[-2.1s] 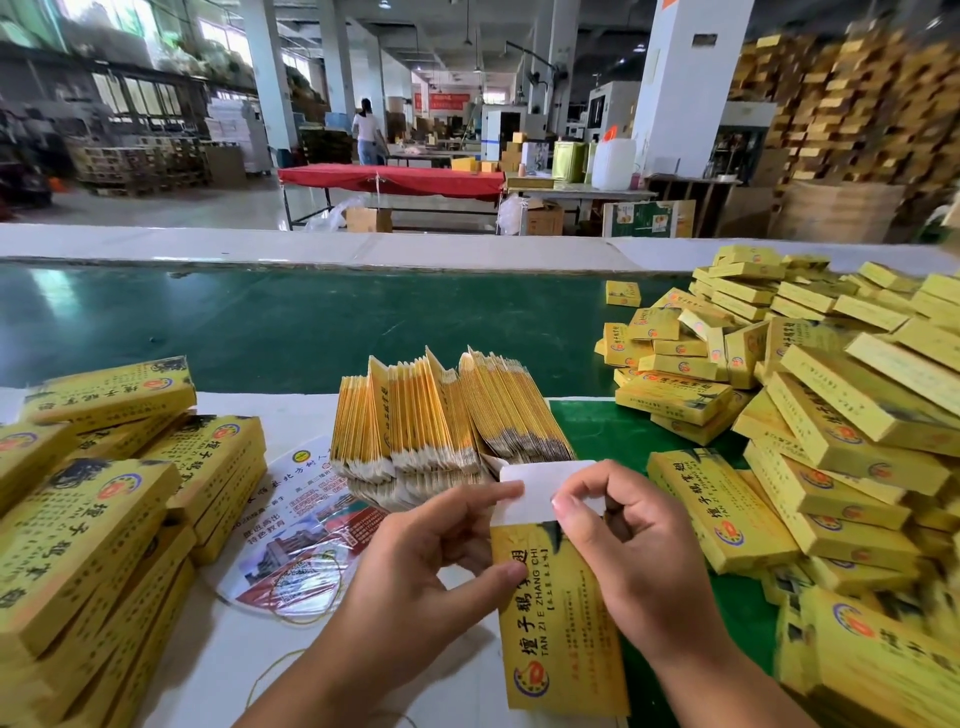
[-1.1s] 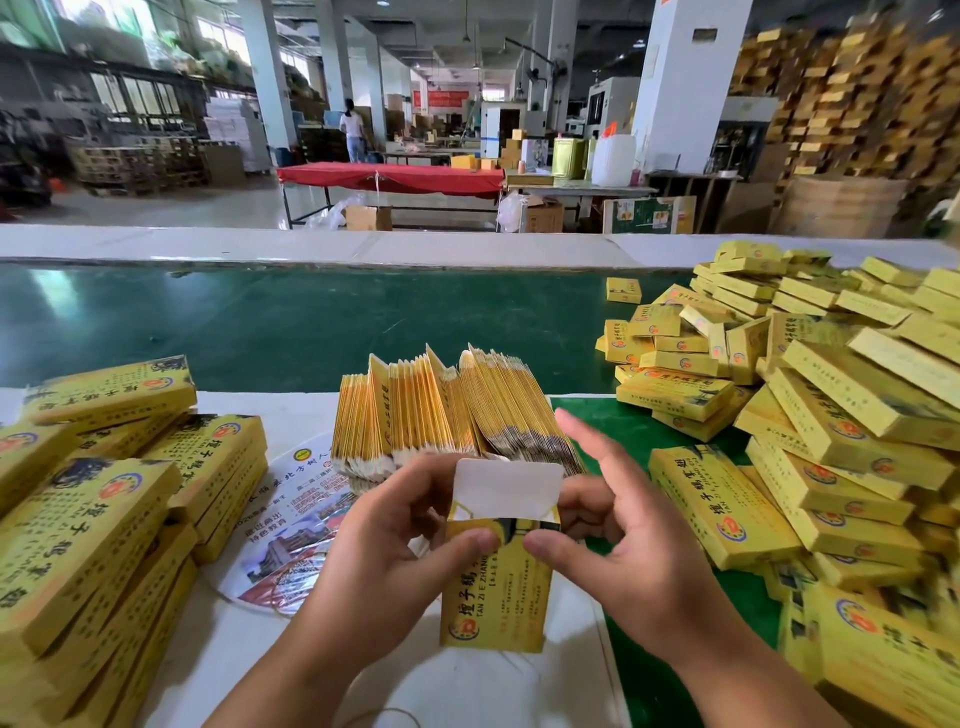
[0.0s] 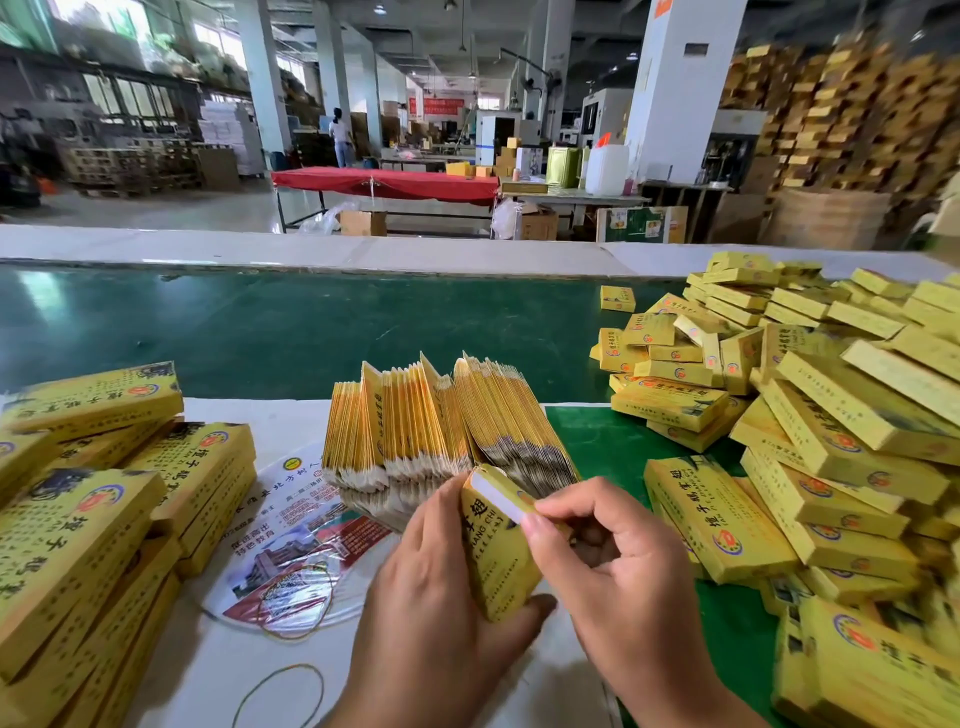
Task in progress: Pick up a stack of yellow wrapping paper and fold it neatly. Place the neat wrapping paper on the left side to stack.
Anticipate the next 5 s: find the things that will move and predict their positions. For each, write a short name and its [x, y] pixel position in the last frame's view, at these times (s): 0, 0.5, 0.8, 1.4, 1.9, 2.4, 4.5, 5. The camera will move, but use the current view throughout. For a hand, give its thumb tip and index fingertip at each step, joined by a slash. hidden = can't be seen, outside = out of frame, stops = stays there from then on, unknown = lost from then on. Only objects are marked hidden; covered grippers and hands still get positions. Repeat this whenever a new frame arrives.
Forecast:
yellow printed paper box: [502, 543] [515, 550] [509, 552] [516, 555] [479, 551] [508, 582] outside hidden
left hand: [570, 619]/[491, 477] [534, 624]/[501, 492] [532, 630]/[496, 490] [527, 662]/[486, 507] [516, 588]/[457, 448] [480, 518]/[510, 509] outside unknown
right hand: [525, 519]/[531, 524] [552, 498]/[554, 521] [529, 510]/[517, 498] [532, 506]/[523, 522] [490, 543]/[478, 481] [510, 541]/[496, 517] [539, 535]/[522, 553] [555, 503]/[587, 426]

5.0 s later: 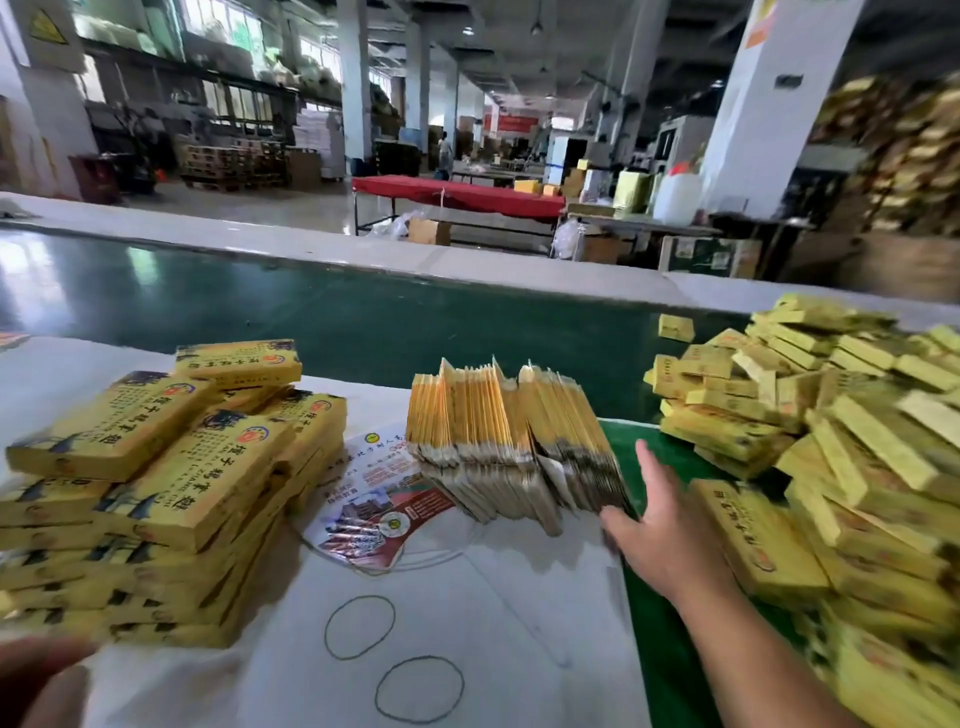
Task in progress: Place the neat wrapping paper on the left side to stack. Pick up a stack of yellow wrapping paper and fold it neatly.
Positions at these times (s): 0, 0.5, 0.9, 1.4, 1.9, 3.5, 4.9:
yellow printed paper box: hidden [613, 454] [673, 417] [547, 565] [563, 564] [559, 553] [553, 533]
right hand: [602, 503]/[638, 439] [610, 522]/[602, 507] [713, 442]/[719, 453] [620, 507]/[615, 504] [645, 514]/[589, 482] [593, 501]/[604, 464] [587, 497]/[582, 553]

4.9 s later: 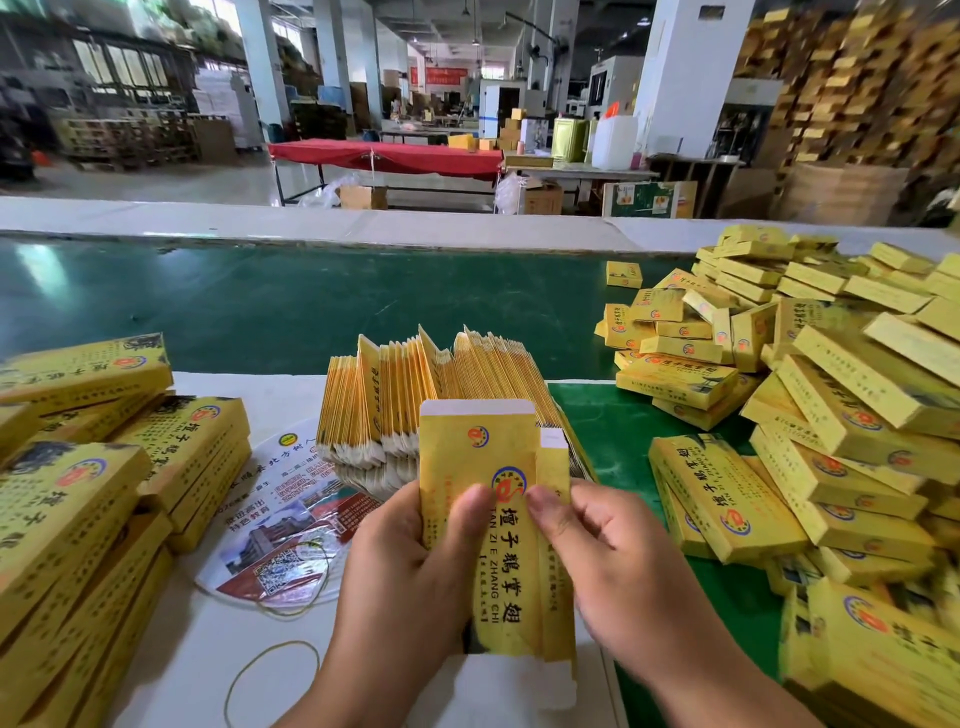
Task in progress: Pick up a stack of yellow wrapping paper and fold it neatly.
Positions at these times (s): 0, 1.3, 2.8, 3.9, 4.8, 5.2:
yellow printed paper box: [495, 540] [504, 530] [531, 601] [506, 624] [500, 524] [505, 520]
left hand: [491, 495]/[498, 502] [549, 564]/[555, 490] [529, 546]/[497, 552] [483, 486]/[486, 510] [551, 596]/[488, 470] [532, 601]/[484, 474]
right hand: [531, 490]/[532, 558] [534, 483]/[509, 429] [536, 488]/[576, 551] [516, 518]/[502, 485] [524, 481]/[525, 494] [538, 479]/[540, 497]

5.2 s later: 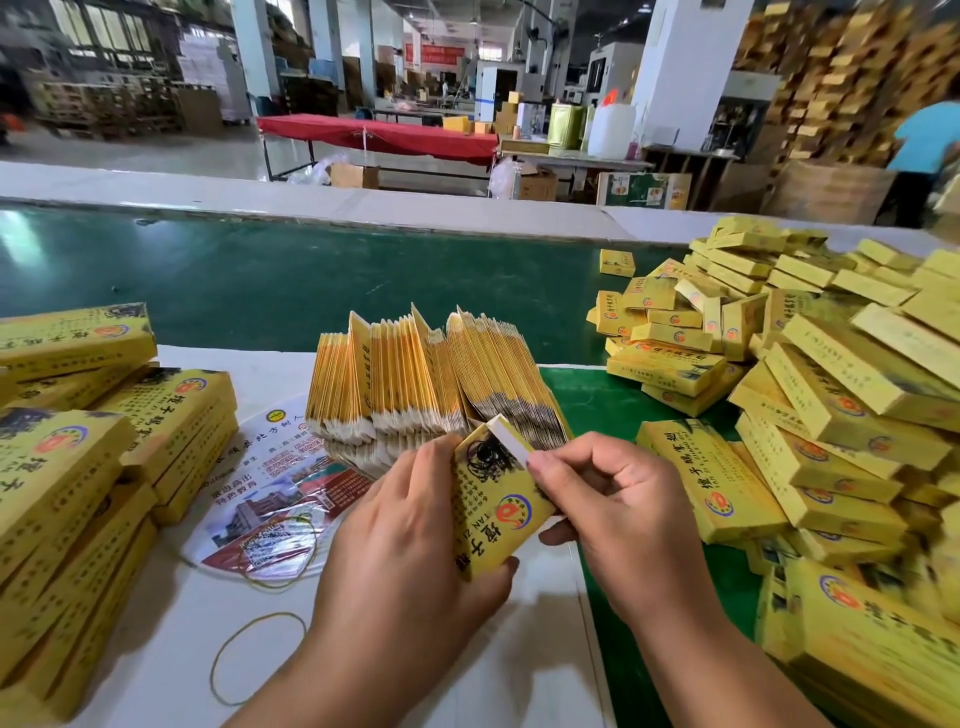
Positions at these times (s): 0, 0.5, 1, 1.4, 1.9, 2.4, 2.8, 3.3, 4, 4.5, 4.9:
yellow printed paper box: [495, 498] [493, 514] [476, 510] [549, 495] [487, 513] [478, 510] [480, 519] [479, 520] [475, 532] [485, 493] [501, 506]
left hand: [519, 577]/[475, 452] [511, 578]/[471, 460] [511, 557]/[466, 441] [522, 657]/[536, 450] [478, 501]/[482, 481] [477, 504]/[435, 433] [489, 515]/[464, 488] [467, 487]/[441, 400] [463, 479]/[458, 468] [552, 564]/[482, 447] [531, 574]/[497, 459]
right hand: [529, 458]/[530, 476] [518, 471]/[520, 506] [490, 491]/[481, 437] [567, 452]/[553, 453] [546, 476]/[536, 443] [526, 485]/[537, 419] [521, 503]/[512, 481] [514, 495]/[545, 401] [521, 484]/[509, 458] [515, 476]/[523, 475] [535, 462]/[533, 479]

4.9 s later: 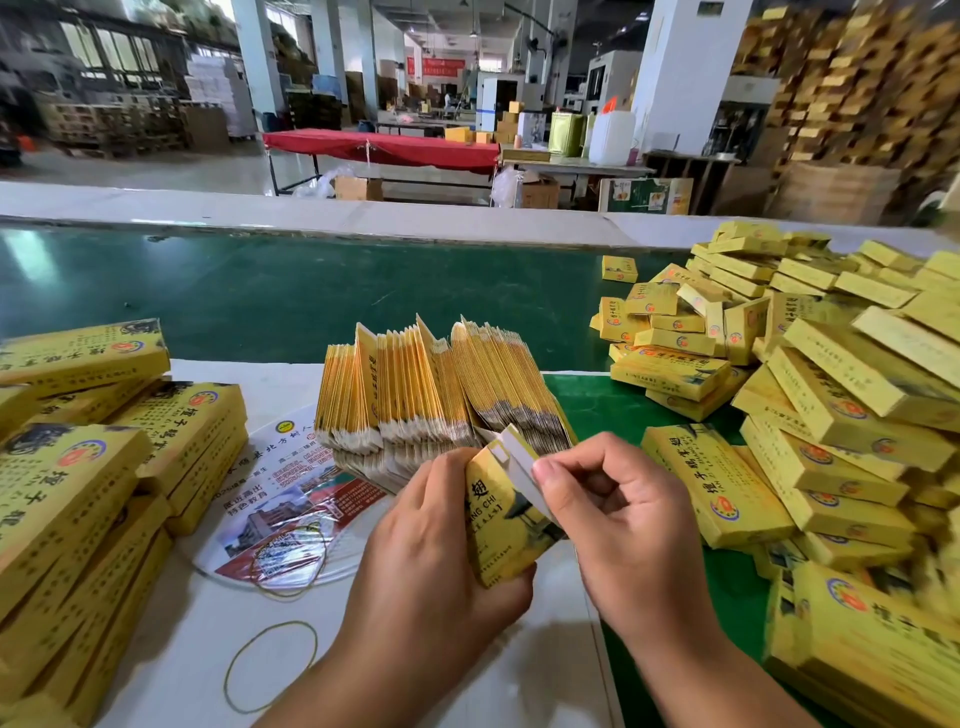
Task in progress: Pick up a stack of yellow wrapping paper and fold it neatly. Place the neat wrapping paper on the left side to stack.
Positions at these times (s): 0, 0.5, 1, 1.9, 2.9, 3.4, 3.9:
yellow printed paper box: [507, 510] [479, 513] [486, 527] [540, 495] [162, 642] [208, 578] [192, 595]
left hand: [539, 578]/[503, 465] [518, 558]/[479, 467] [515, 513]/[499, 422] [520, 513]/[519, 518] [241, 721]/[164, 654] [268, 683]/[247, 642] [493, 560]/[470, 560]
right hand: [540, 467]/[538, 484] [505, 490]/[491, 464] [516, 491]/[495, 458] [589, 429]/[587, 418] [537, 486]/[514, 492] [570, 449]/[587, 396] [611, 433]/[624, 467]

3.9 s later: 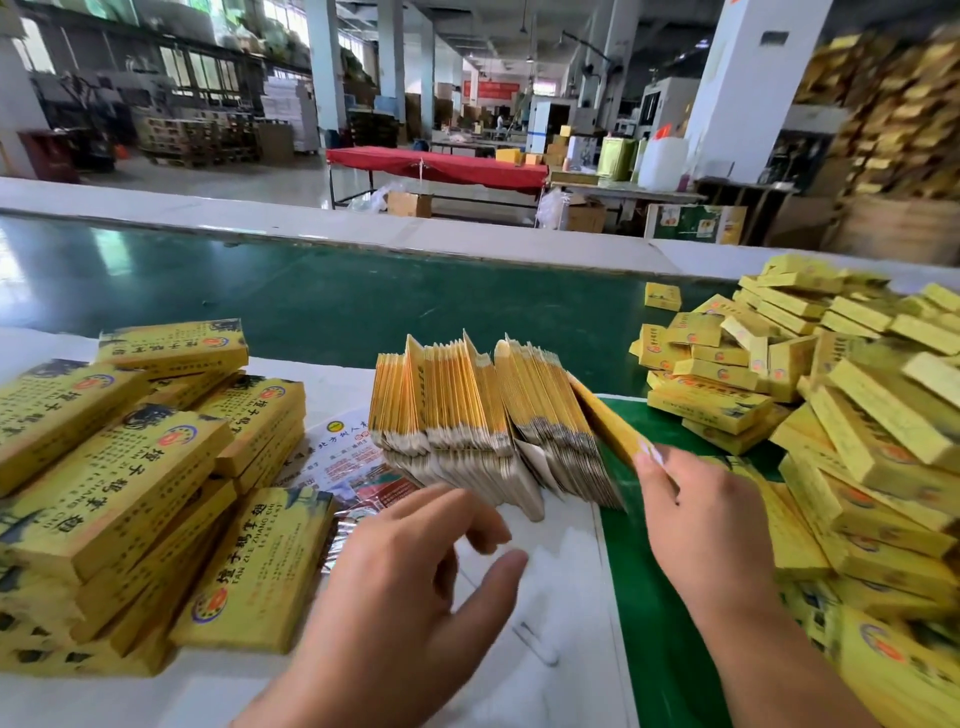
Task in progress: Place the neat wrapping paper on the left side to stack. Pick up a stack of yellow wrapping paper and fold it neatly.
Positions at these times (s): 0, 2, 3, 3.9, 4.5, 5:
yellow printed paper box: [610, 425] [503, 557] [511, 587] [510, 538] [513, 544] [537, 530]
left hand: [527, 561]/[506, 559] [438, 464]/[520, 469] [559, 560]/[592, 542] [514, 483]/[500, 466] [464, 461]/[487, 500] [579, 531]/[550, 456]
right hand: [644, 458]/[656, 492] [636, 488]/[573, 440] [557, 519]/[549, 537] [544, 496]/[528, 535] [558, 481]/[530, 523] [554, 476]/[530, 469]

